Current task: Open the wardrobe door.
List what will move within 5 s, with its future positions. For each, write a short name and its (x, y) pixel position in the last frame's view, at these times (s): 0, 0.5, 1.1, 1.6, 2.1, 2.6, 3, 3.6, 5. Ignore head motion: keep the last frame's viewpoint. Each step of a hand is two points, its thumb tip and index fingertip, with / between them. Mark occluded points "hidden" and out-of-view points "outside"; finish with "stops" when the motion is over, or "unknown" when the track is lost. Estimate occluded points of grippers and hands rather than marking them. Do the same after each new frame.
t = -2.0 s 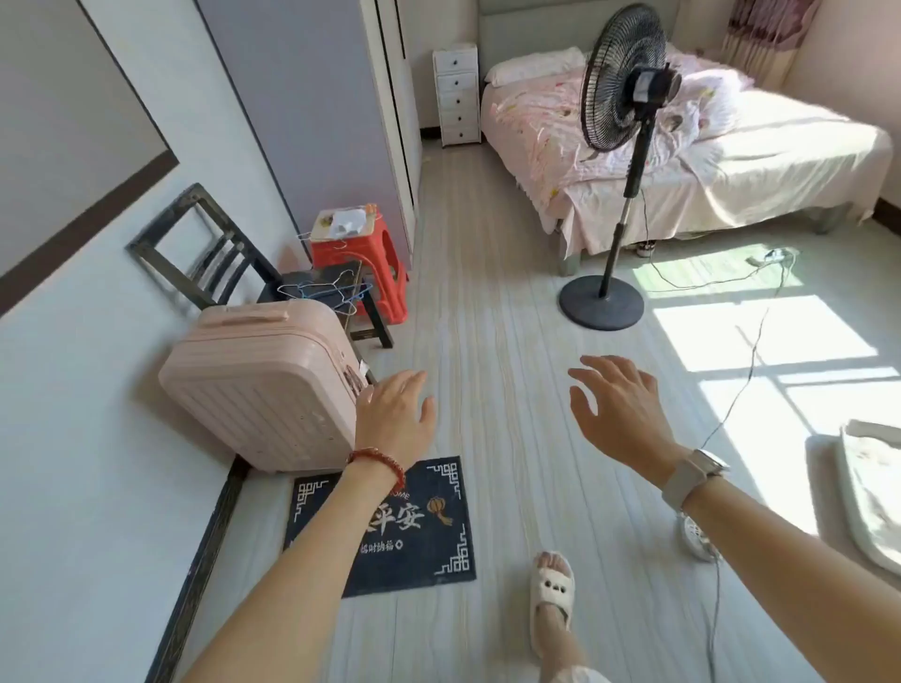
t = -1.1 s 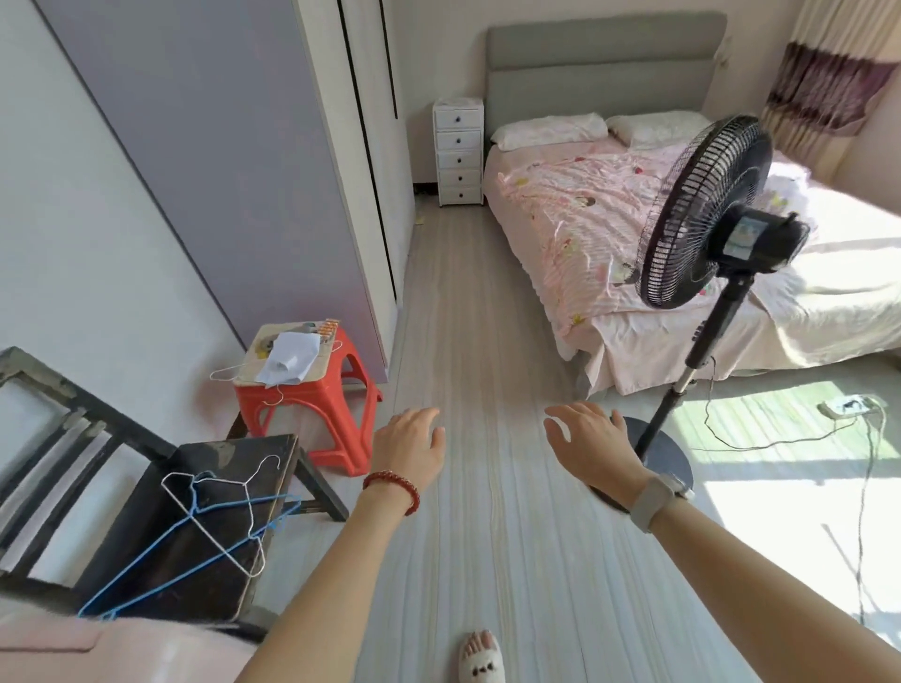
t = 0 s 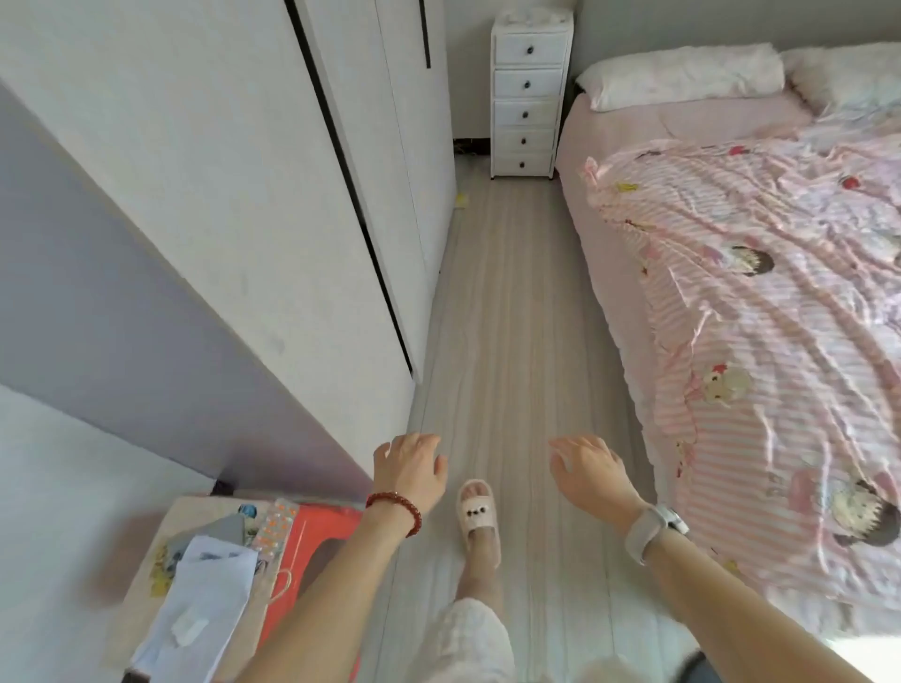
wardrobe door with long black handle: (268, 211) (268, 211) (268, 211) outside (199, 107) (411, 146) (409, 194) outside hidden
plain wardrobe door: (377, 176) (377, 176) (377, 176) (377, 176) (377, 176) (377, 176) (377, 176) (377, 176) outside
left hand: (438, 450)/(436, 440) (434, 191)/(434, 189) outside outside outside outside (576, 73)/(650, 58) outside outside
right hand: (556, 452)/(547, 440) (504, 206)/(502, 216) (368, 37)/(347, 11) outside (417, 44)/(380, 49) (554, 108)/(506, 101) (524, 167)/(494, 168) outside outside

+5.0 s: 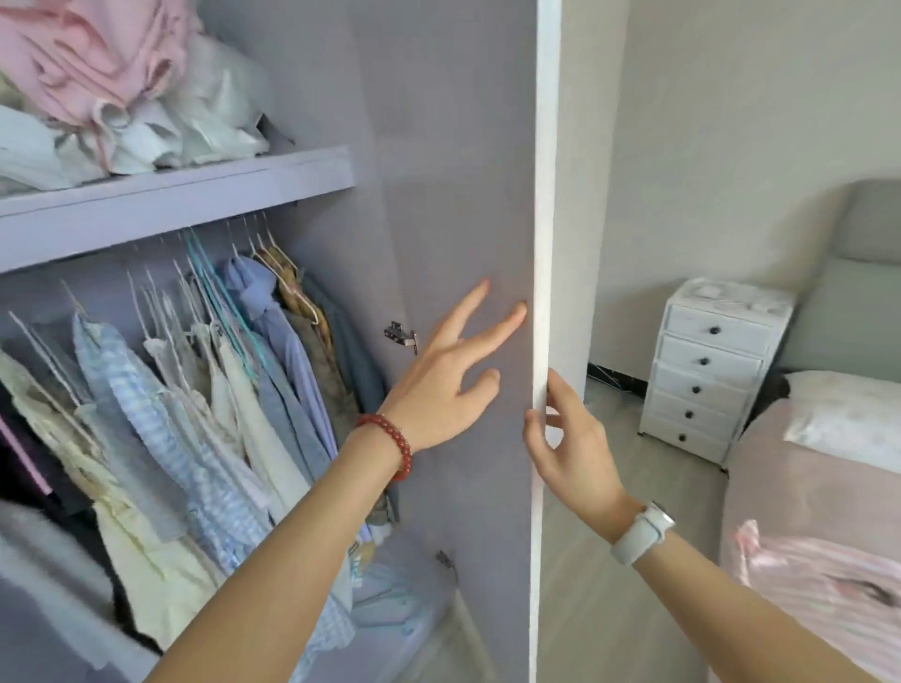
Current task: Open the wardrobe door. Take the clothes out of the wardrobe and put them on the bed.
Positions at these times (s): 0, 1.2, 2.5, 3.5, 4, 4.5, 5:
plain wardrobe door: (472, 338) (551, 311) stops
denim jacket on hanger: (352, 352) (352, 352) (337, 334) (451, 485) outside hidden hidden
left hand: (499, 364)/(521, 296) (337, 314)/(345, 290) (293, 296)/(293, 277) (456, 436)/(477, 430) outside unknown
right hand: (530, 408)/(529, 359) (412, 330)/(404, 319) (320, 255)/(329, 261) (587, 520)/(590, 528) outside unknown

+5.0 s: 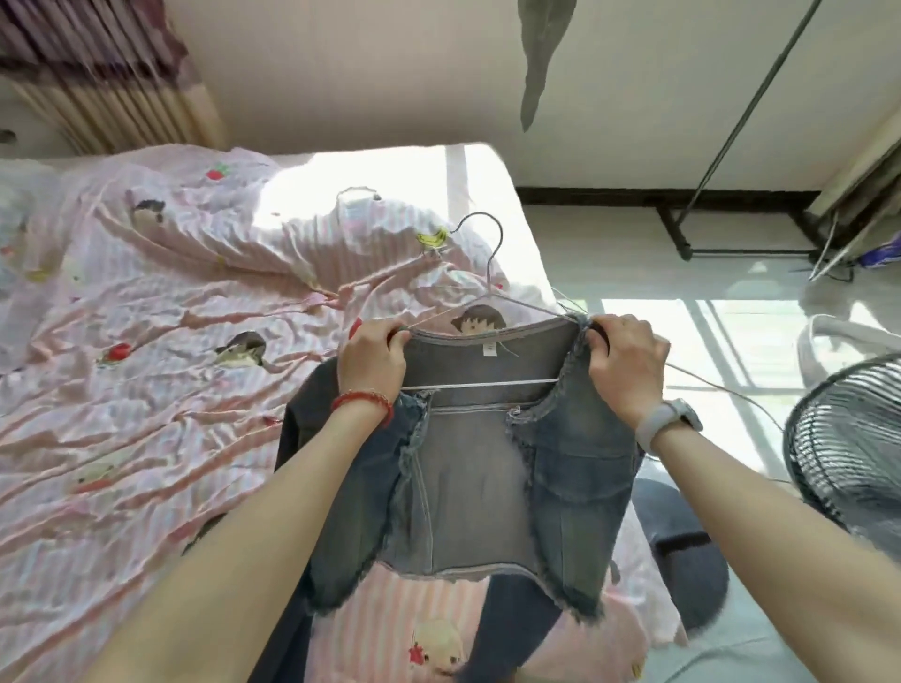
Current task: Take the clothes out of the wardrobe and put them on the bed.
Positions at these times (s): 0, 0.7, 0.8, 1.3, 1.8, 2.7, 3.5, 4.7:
denim jacket on hanger: (465, 472) (463, 480) (464, 478) (395, 450) stops
left hand: (400, 327)/(403, 321) (432, 372)/(412, 348) (424, 365)/(408, 345) (130, 561)/(108, 522) unknown
right hand: (594, 327)/(594, 320) (505, 363)/(514, 342) (497, 360)/(504, 339) (255, 467)/(246, 450) unknown

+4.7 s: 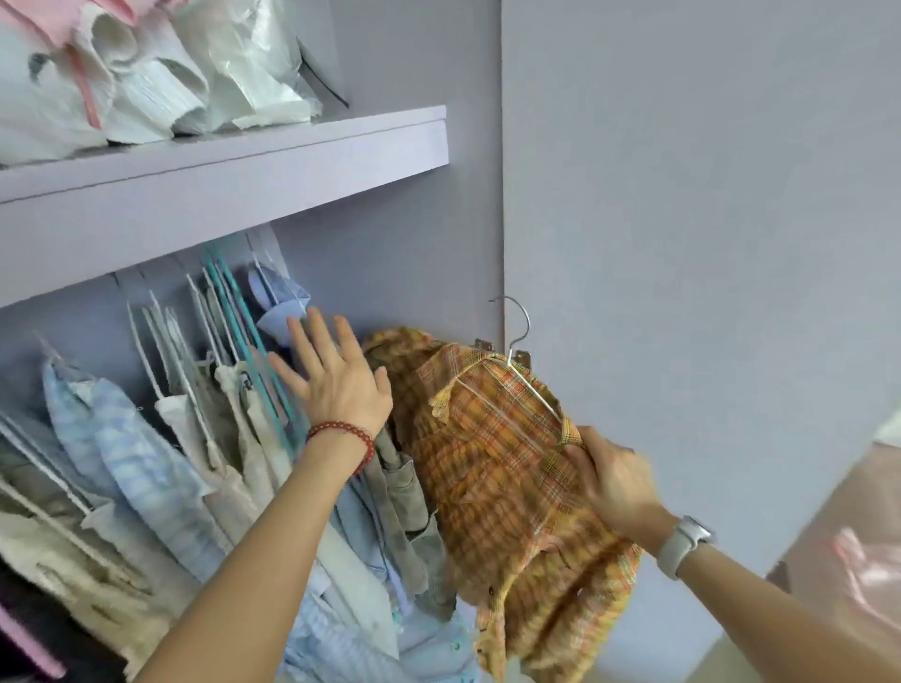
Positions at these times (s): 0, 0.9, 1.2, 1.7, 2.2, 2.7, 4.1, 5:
yellow plaid shirt on hanger: (514, 507) outside outside outside outside outside stops
camouflage pants on hanger: (408, 521) (408, 521) (408, 521) (408, 521) (408, 521) (408, 521) (388, 426) (612, 631)
left hand: (381, 369)/(338, 315) outside unknown
right hand: (566, 438)/(573, 450) outside unknown

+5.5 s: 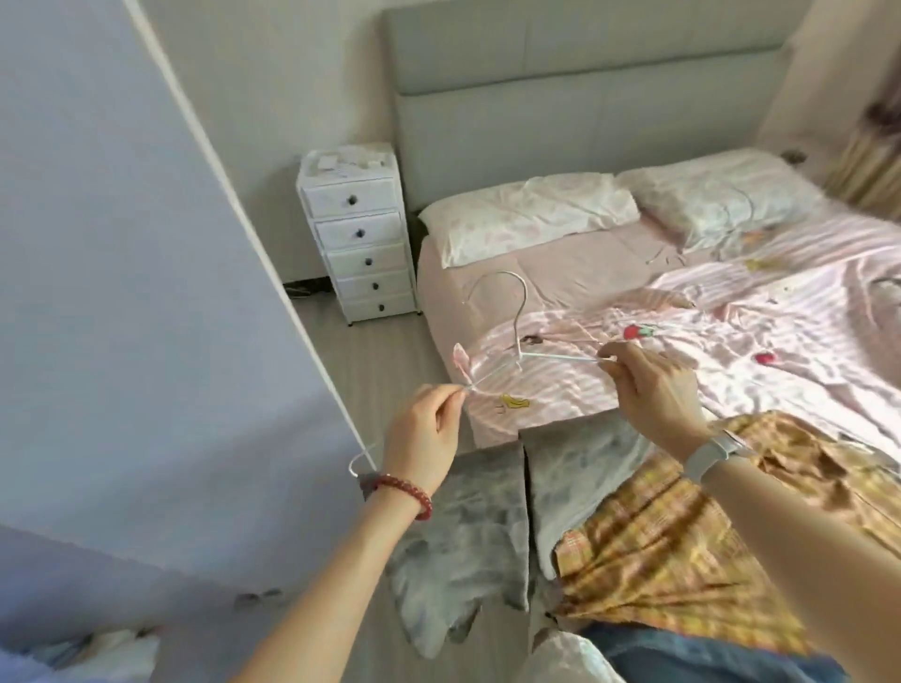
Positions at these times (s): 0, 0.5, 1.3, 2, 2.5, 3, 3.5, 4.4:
camouflage pants on hanger: (500, 521) (621, 376) (632, 386) (608, 388) (601, 397) (591, 401) (600, 405) (586, 378)
left hand: (458, 391)/(464, 395) (656, 237)/(657, 234) (654, 384)/(642, 367) (559, 383)/(544, 381) (560, 361)/(546, 378) (537, 370)/(506, 361) (627, 399)/(616, 374) (313, 540)/(293, 506)
right hand: (607, 353)/(605, 357) (761, 300)/(747, 306) (786, 367)/(796, 364) (660, 404)/(650, 405) (720, 389)/(732, 387) (741, 383)/(744, 370) (737, 375)/(739, 367) (395, 484)/(388, 474)

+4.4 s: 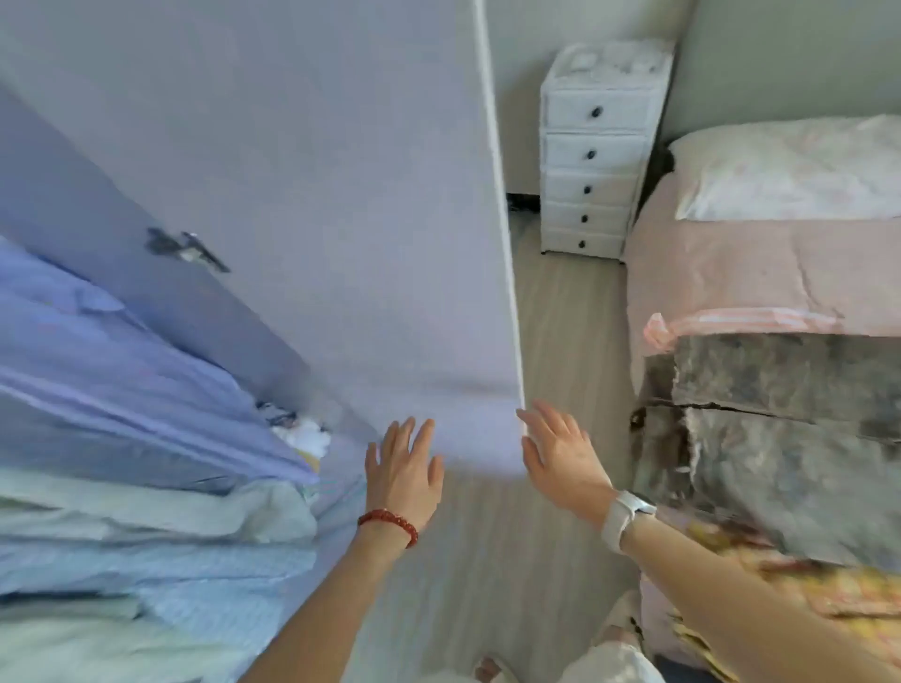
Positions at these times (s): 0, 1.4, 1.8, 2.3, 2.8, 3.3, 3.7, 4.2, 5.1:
periwinkle blue shirt on hanger: (127, 373) outside outside (287, 494) (645, 665) outside outside outside outside
left hand: (434, 447)/(427, 409) outside outside (253, 403)/(264, 401) (660, 495)/(654, 494) outside outside outside (663, 515)/(679, 481)
right hand: (523, 437)/(519, 421) outside outside/(15, 274) (376, 433)/(412, 452) outside outside outside outside (863, 586)/(833, 556)

